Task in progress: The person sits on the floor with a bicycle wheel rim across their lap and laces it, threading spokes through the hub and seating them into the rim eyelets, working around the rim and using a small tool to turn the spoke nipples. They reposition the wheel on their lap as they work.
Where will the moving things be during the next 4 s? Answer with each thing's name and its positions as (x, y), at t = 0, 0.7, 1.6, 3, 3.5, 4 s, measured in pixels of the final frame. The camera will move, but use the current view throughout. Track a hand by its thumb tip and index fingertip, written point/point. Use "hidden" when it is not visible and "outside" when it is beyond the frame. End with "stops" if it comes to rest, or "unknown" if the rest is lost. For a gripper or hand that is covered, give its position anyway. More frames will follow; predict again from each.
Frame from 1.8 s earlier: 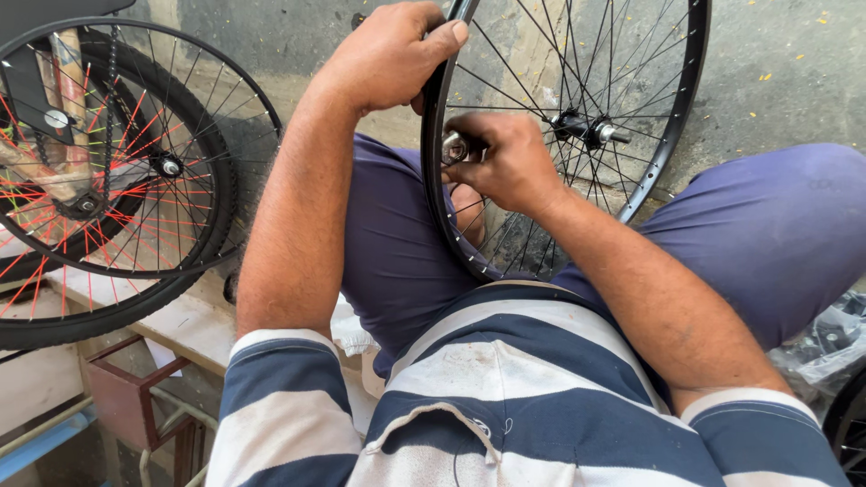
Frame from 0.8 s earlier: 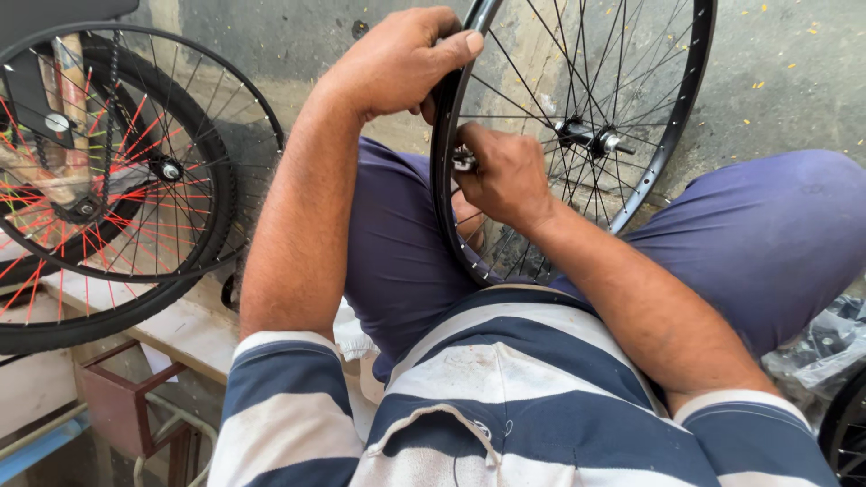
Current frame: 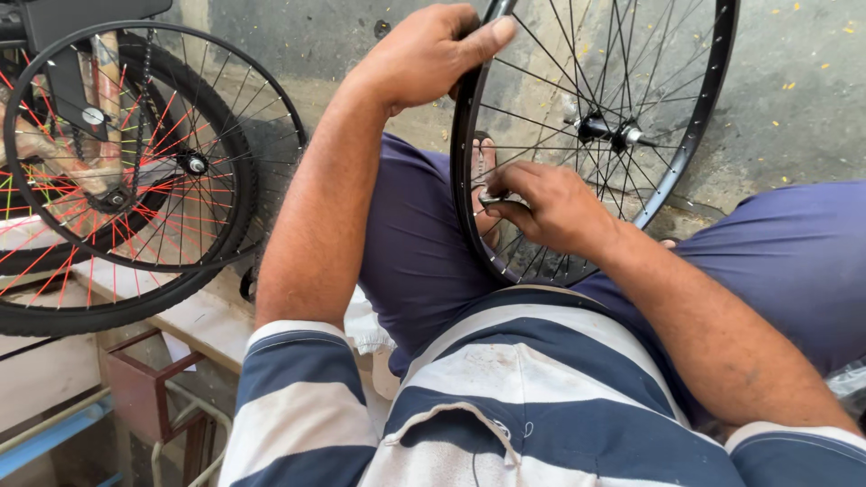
small round metal spoke wrench: (490, 198) (491, 155) (492, 156) (484, 221) (486, 178) (490, 186)
left hand: (513, 45)/(479, 63) (514, 51)/(494, 66) (519, 21)/(484, 67) (511, 34)/(480, 29) unknown
right hand: (494, 213)/(495, 194) (486, 174)/(491, 157) (489, 172)/(492, 139) (488, 240)/(487, 223) (492, 186)/(489, 169) (488, 199)/(490, 167)

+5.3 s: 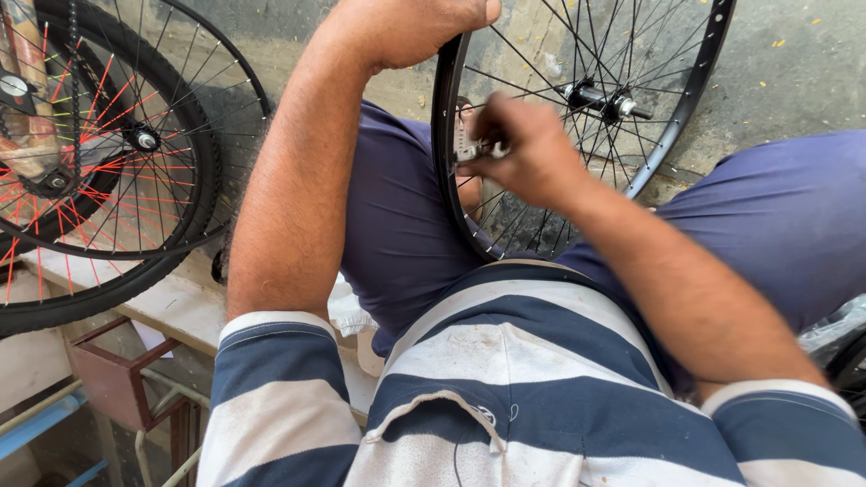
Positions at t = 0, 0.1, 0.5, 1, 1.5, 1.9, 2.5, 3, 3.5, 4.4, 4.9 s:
left hand: (491, 4)/(470, 16) (491, 4)/(470, 15) (492, 4)/(472, 14) (493, 5)/(471, 16) outside outside outside/(471, 19) (493, 5)/(474, 28) (498, 6)/(480, 21) (507, 11)/(483, 25) (504, 12)/(479, 34)
right hand: (459, 171)/(470, 138) (461, 167)/(466, 131) (458, 159)/(466, 137) (468, 162)/(470, 145) (462, 164)/(458, 138) (465, 167)/(462, 142) (472, 149)/(474, 128) (462, 164)/(467, 131) (460, 157)/(465, 136) (469, 165)/(462, 134) (483, 172)/(486, 147)

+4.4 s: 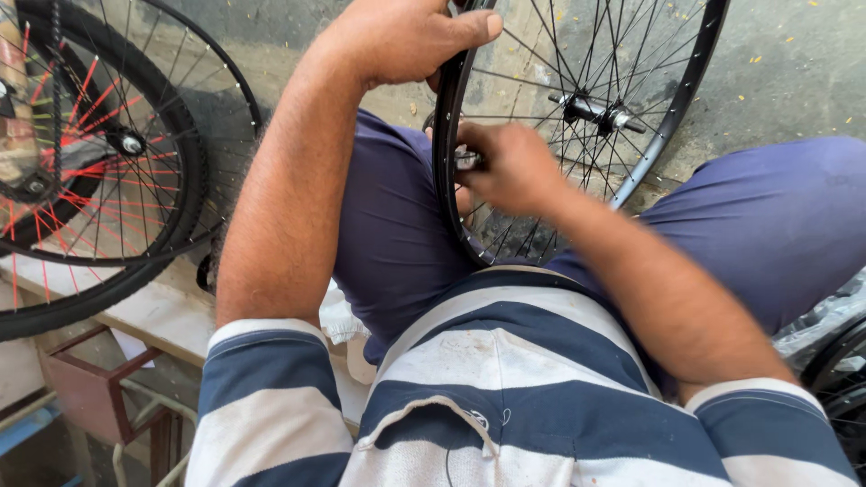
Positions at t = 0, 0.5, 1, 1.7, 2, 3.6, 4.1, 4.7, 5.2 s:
small round metal spoke wrench: (467, 158) (469, 161) (460, 156) (469, 154) (463, 158) (461, 155) (461, 135) stops
left hand: (496, 21)/(472, 34) (493, 22)/(468, 44) outside/(456, 21) (490, 4)/(474, 25) (487, 6)/(469, 35) unknown
right hand: (459, 172)/(451, 140) (472, 178)/(476, 154) (457, 163)/(456, 136) (462, 170)/(465, 142) (471, 175)/(468, 147) (462, 162)/(462, 146) (467, 151)/(471, 129) (456, 162)/(458, 132) (455, 160)/(462, 123)

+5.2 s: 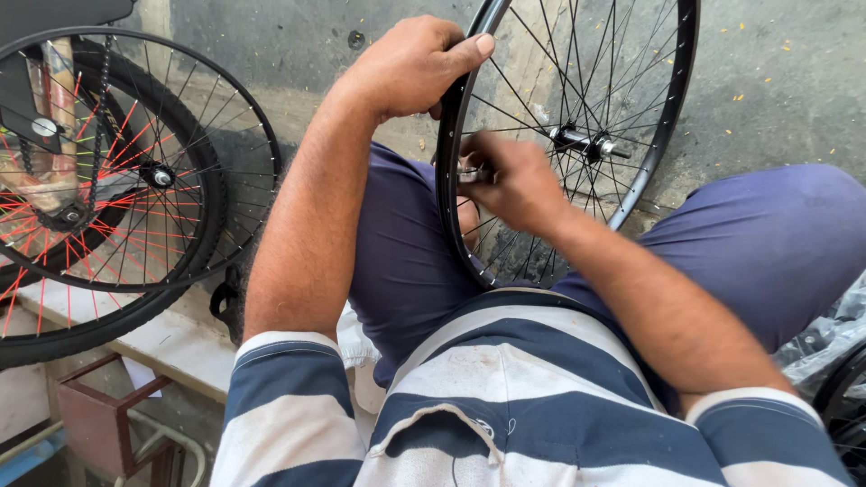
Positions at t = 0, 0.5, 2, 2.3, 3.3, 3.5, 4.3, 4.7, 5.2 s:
small round metal spoke wrench: (471, 172) (464, 171) hidden (476, 182) (475, 186) (475, 187) (467, 193) (472, 180) (486, 165)
left hand: (488, 41)/(464, 71) (486, 46)/(461, 76) (500, 55)/(479, 72) (503, 55)/(482, 70) (502, 61)/(476, 84) (502, 61)/(479, 74) (502, 63)/(472, 67) (510, 32)/(484, 32) (483, 71)/(455, 88)
right hand: (462, 190)/(469, 157) (478, 194)/(480, 175) (464, 188)/(469, 172) (486, 190)/(475, 160) (468, 189)/(473, 176) (481, 202)/(480, 179) (459, 187)/(455, 161) (466, 193)/(459, 163) (486, 196)/(488, 173)

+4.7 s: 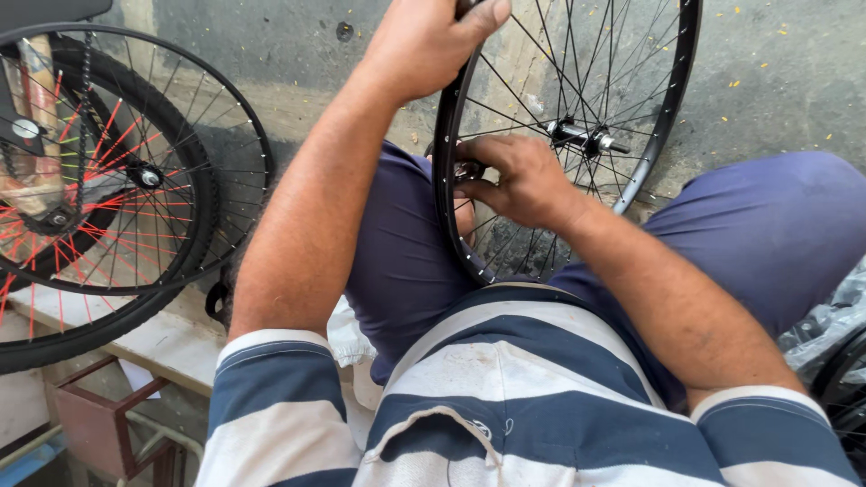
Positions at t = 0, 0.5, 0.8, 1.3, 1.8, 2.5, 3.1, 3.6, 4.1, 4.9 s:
black spoked bicycle wheel: (571, 134) (559, 131) (566, 132) (567, 131) (569, 131) (564, 134) (567, 135) (575, 101) (523, 16) (552, 102)
small round metal spoke wrench: (467, 170) (480, 154) (456, 160) (464, 170) (465, 171) (456, 172) (594, 87) (594, 87) hidden hidden
left hand: (502, 14)/(475, 15) (475, 55)/(447, 75) (480, 36)/(448, 78) (488, 35)/(457, 74) (489, 37)/(456, 75) (480, 42)/(451, 75) (483, 46)/(458, 65) (524, 101)/(479, 71) (499, 60)/(466, 25) (493, 22)/(455, 35)
right hand: (460, 184)/(453, 152) (480, 186)/(482, 162) (464, 167)/(457, 155) (459, 197)/(455, 148) (451, 185)/(457, 152) (463, 184)/(451, 154) (454, 180)/(450, 162) (652, 39)/(655, 30) (584, 105)/(572, 72) unknown

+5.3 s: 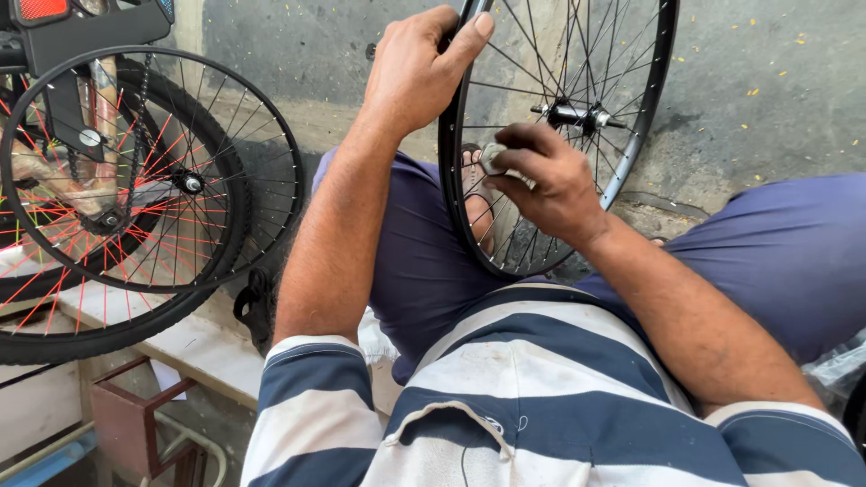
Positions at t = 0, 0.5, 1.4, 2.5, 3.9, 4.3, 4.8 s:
black spoked bicycle wheel: (566, 114) (563, 111) (565, 111) (560, 121) (565, 121) (563, 110) (556, 130)
small round metal spoke wrench: (494, 158) (487, 160) (464, 169) (467, 192) hidden (473, 190) (462, 197)
left hand: (486, 20)/(443, 56) (479, 22)/(446, 53) (480, 26)/(450, 57) (488, 33)/(474, 20) (492, 35)/(452, 52) (489, 32)/(454, 51) (481, 28)/(452, 33)
right hand: (488, 182)/(498, 160) (489, 181)/(489, 162) (476, 163)/(467, 154) (472, 197)/(475, 177) (471, 197)/(472, 177) (472, 203)/(457, 177) (467, 206)/(459, 188)

